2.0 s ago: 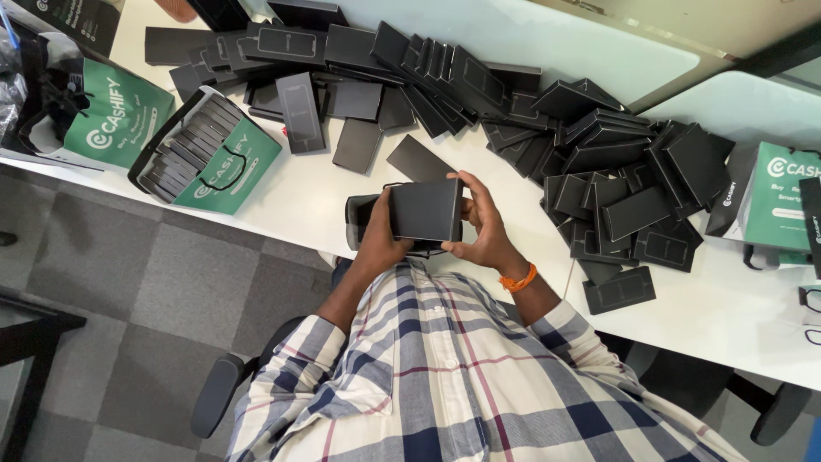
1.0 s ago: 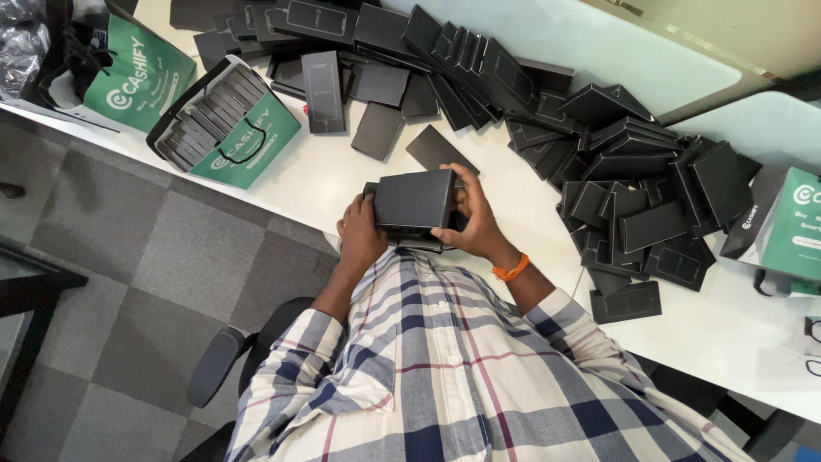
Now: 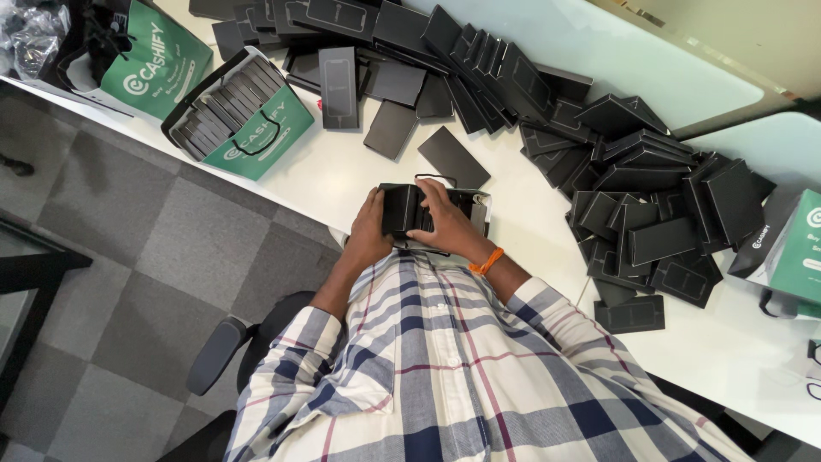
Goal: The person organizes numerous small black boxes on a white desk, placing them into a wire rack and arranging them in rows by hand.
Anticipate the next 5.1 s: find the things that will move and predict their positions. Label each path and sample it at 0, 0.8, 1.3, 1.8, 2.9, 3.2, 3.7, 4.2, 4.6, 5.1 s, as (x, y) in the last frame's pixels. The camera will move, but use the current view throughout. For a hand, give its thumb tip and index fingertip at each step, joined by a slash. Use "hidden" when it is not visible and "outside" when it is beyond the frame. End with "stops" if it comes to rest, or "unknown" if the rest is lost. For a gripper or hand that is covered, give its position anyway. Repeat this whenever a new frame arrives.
slim black box: (454, 158) (454, 158) (454, 158) (454, 158) (481, 168) (485, 176) (482, 175) (517, 181) (549, 130) (433, 200)
left hand: (388, 237)/(379, 189) (392, 224)/(388, 193) (402, 227)/(408, 204) (412, 229)/(412, 216) (411, 227)/(414, 215) (410, 226)/(412, 215) (408, 227)/(411, 215) (388, 223)/(380, 202) (395, 224)/(377, 190) (394, 224)/(377, 188)
right hand: (409, 237)/(415, 179) (408, 237)/(401, 221) (440, 206)/(437, 200) (497, 185)/(507, 167) (491, 205)/(502, 178) (503, 231)/(523, 204) (488, 216)/(507, 184) (500, 220)/(531, 197) (527, 192)/(546, 149) (483, 224)/(465, 199)

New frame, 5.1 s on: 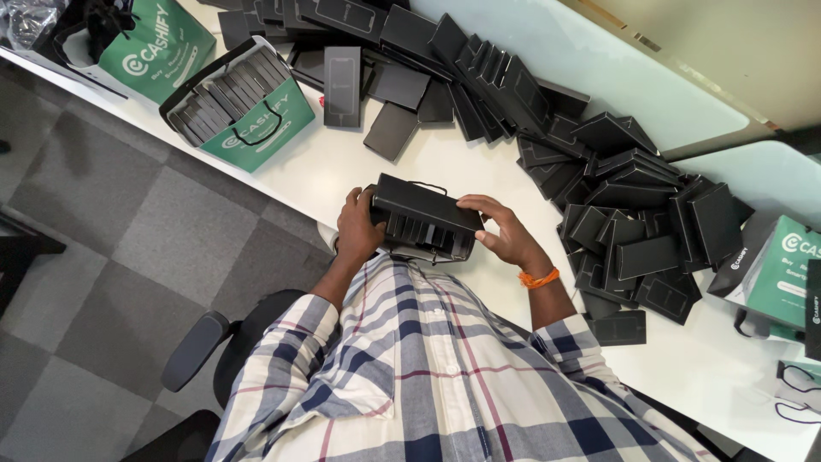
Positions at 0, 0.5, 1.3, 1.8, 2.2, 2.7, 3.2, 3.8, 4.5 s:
slim black box: (427, 205) (422, 215) (405, 204) (388, 211) (382, 214) hidden hidden hidden hidden
left hand: (385, 227)/(370, 190) (384, 230)/(373, 189) (383, 233)/(377, 190) (381, 233)/(376, 190) (381, 234)/(376, 190) (380, 233)/(375, 191) (391, 228)/(376, 192) (392, 235)/(376, 191) (411, 223)/(413, 198)
right hand: (476, 233)/(459, 207) (463, 231)/(458, 205) (412, 231)/(423, 179) (392, 233)/(400, 200) (387, 239)/(386, 205) (385, 237)/(381, 211) (397, 243)/(398, 193) (402, 251)/(404, 195) (448, 216)/(447, 206)

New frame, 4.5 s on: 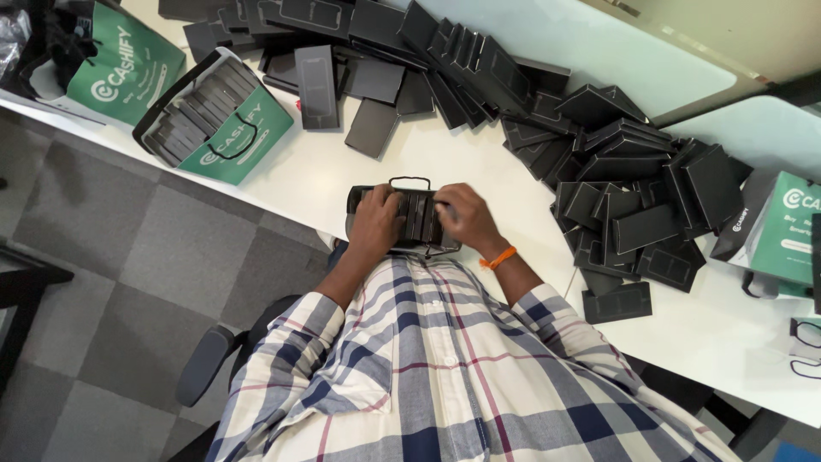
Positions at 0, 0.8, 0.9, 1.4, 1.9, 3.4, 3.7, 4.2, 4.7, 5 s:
black box with phone outline: (505, 74) (505, 74) (505, 74) (519, 77) (505, 68) (435, 182) (434, 190) (422, 208) (426, 203) (449, 186)
open paper bag holding black boxes: (405, 219) (415, 219) (417, 217) (422, 210) (423, 213) (418, 232) (418, 232) (418, 232) (418, 232) (431, 220)
left hand: (402, 222)/(401, 196) (414, 223)/(398, 217) (415, 222)/(399, 216) (418, 221)/(402, 219) (418, 222)/(402, 221) (414, 211)/(388, 177) (403, 198)/(379, 174) (355, 192)/(392, 196) (381, 194)/(391, 217) (386, 208)/(388, 201)
right hand: (437, 210)/(436, 200) (479, 142)/(484, 118) (480, 129)/(487, 100) (487, 93)/(513, 52) (492, 85)/(504, 64) (484, 198)/(497, 171) (470, 222)/(484, 187) (469, 217)/(481, 202) (472, 214)/(483, 198) (483, 212)/(497, 187)

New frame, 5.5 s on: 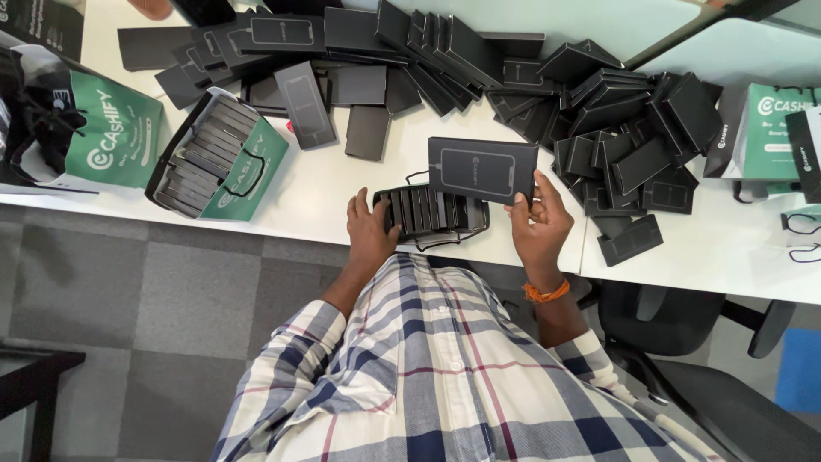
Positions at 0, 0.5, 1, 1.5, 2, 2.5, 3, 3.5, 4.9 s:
black box with phone outline: (482, 171) (429, 203) (424, 218) (415, 223) (403, 214) (392, 223) hidden hidden hidden
black box with phone outline: (476, 51) (476, 51) (476, 51) (476, 51) (476, 51) (476, 51) (476, 51) (476, 51) (482, 30)
open paper bag holding black boxes: (431, 214) (431, 213) (430, 213) (424, 212) (424, 206) (426, 203) (433, 202) (438, 195) (445, 181)
right hand: (519, 195)/(536, 169) (466, 219)/(475, 192) (452, 245)/(462, 192) (439, 253)/(440, 203) (411, 237)/(421, 188) (398, 228)/(392, 210) (408, 233)/(400, 214) (483, 150)/(484, 146) (480, 68)/(481, 31)

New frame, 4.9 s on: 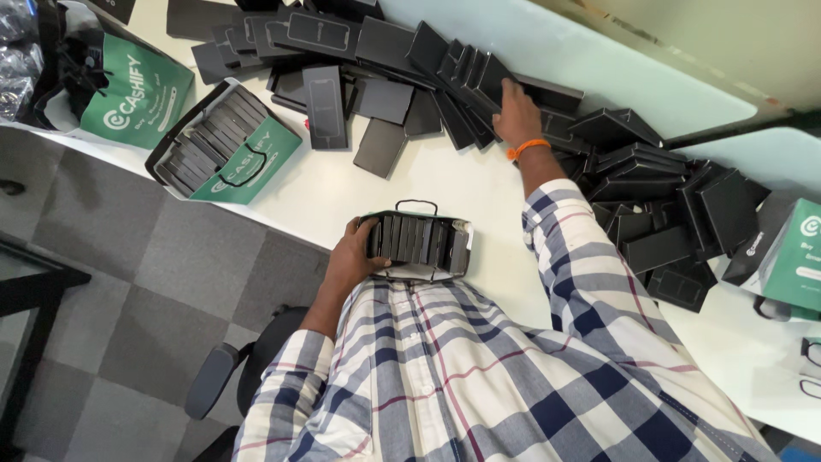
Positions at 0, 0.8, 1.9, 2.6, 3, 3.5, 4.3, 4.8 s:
black box with phone outline: (503, 85) (506, 91) (502, 92) (476, 228) (454, 251) (435, 253) (429, 227) (409, 245)
open paper bag holding black boxes: (414, 245) (417, 247) (416, 245) (412, 247) (424, 249) (429, 251) (431, 248) (438, 244)
left hand: (389, 266)/(374, 219) (388, 268)/(374, 220) (388, 267)/(374, 220) (389, 267)/(381, 221) (394, 267)/(404, 229) (406, 254)/(405, 239) (411, 267)/(405, 221) (404, 260)/(404, 215)
right hand: (497, 116)/(505, 81) (495, 115)/(495, 76) (508, 103)/(509, 74) (486, 220)/(526, 181) (464, 244)/(482, 218) (445, 247)/(458, 222) (438, 225)/(457, 210) (401, 268)/(409, 249)

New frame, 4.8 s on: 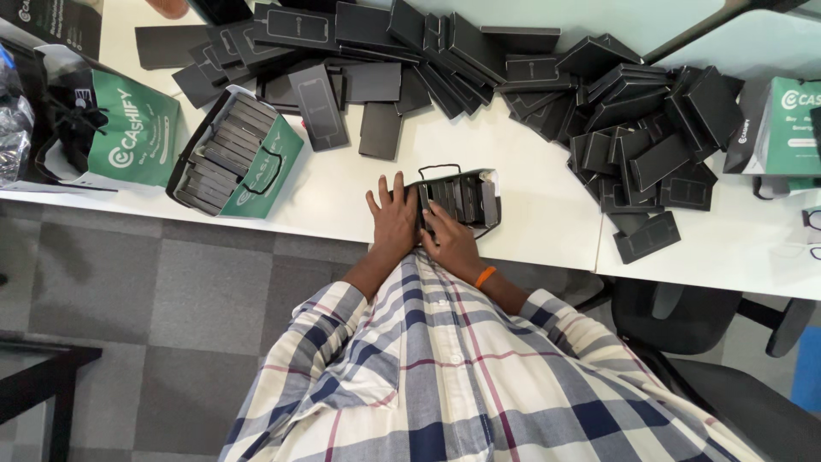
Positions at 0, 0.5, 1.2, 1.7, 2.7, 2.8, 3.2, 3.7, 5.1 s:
open paper bag holding black boxes: (452, 205) (452, 205) (453, 205) (452, 206) (431, 212) (426, 211) (420, 202) (423, 198) (424, 185)
left hand: (421, 229)/(413, 183) (424, 238)/(416, 184) (424, 239)/(417, 188) (426, 239)/(417, 191) (417, 244)/(416, 197) (409, 240)/(403, 192) (408, 230)/(403, 177) (422, 229)/(408, 173) (421, 210)/(408, 156)
right hand: (422, 233)/(425, 213) (427, 237)/(427, 217) (444, 232)/(448, 207) (444, 237)/(442, 198) (442, 232)/(423, 186) (442, 233)/(422, 184) (439, 219)/(418, 178) (430, 226)/(419, 177) (463, 75)/(455, 27)

